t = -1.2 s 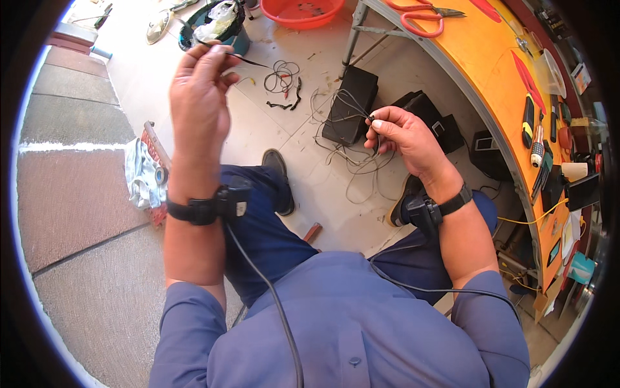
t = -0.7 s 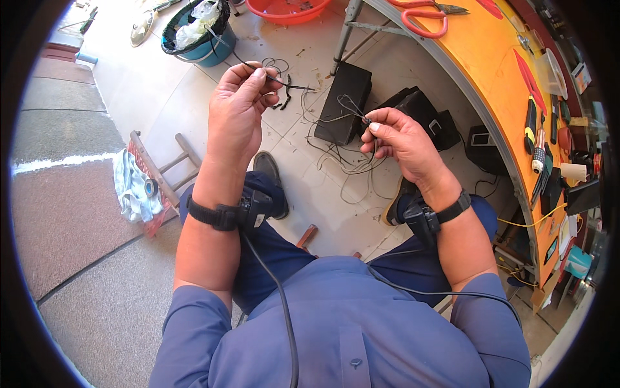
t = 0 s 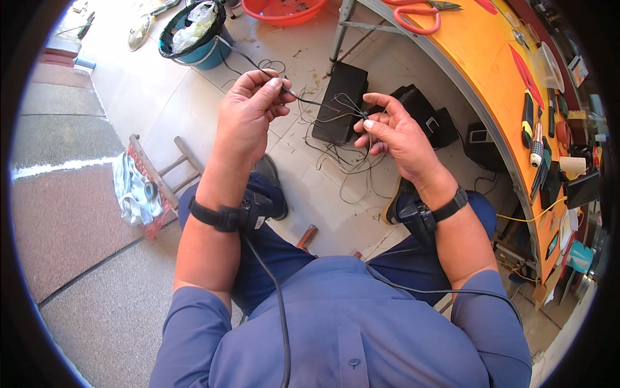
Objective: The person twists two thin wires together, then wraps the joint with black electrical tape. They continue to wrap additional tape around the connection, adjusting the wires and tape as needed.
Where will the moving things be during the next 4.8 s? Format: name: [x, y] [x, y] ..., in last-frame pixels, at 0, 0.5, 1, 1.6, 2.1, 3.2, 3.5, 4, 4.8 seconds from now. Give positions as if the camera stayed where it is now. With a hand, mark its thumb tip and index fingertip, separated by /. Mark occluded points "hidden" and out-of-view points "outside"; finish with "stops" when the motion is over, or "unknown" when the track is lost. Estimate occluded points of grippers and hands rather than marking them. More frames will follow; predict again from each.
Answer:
short black cable: [288, 92] [342, 152] [340, 132] [309, 134] [340, 159] [345, 160] [344, 157] [349, 158] [347, 163]
long thin tangled wire: [358, 120] [359, 153] [351, 159] [341, 163] [368, 154] [358, 167] [357, 166] [360, 168] [360, 176]
left hand: [274, 80]/[277, 75] [341, 146]/[338, 145] [326, 113]/[327, 118] [283, 82]/[290, 80] [337, 123]/[339, 123] [341, 136]/[339, 134] [342, 135]/[337, 134] [342, 138]/[335, 140] [340, 139]/[339, 143]
right hand: [368, 119]/[363, 105] [361, 120]/[350, 116] [348, 150]/[353, 151] [354, 184]/[359, 177] [364, 108]/[355, 108] [345, 139]/[347, 143] [349, 137]/[350, 133] [350, 139]/[351, 134] [352, 147]/[357, 140]

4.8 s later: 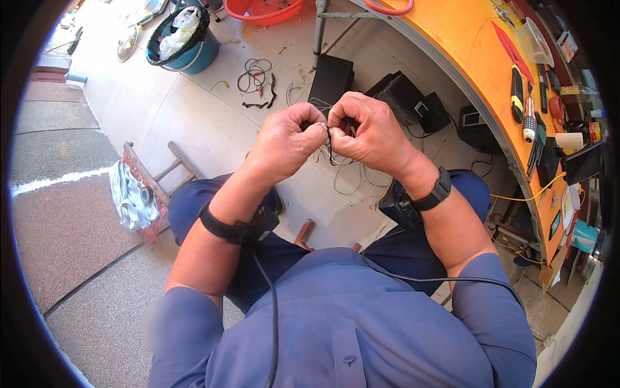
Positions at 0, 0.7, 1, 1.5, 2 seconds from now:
short black cable: [330, 150] [323, 152] [324, 147] [323, 145] [316, 144]
left hand: [322, 127]/[321, 131] [322, 121]/[325, 122] [317, 114]/[319, 114] [310, 108]/[314, 107] [294, 98]/[297, 97]
right hand: [333, 133]/[338, 127] [331, 125]/[329, 119] [335, 114]/[334, 113] [345, 102]/[337, 106] [337, 101]/[332, 114]

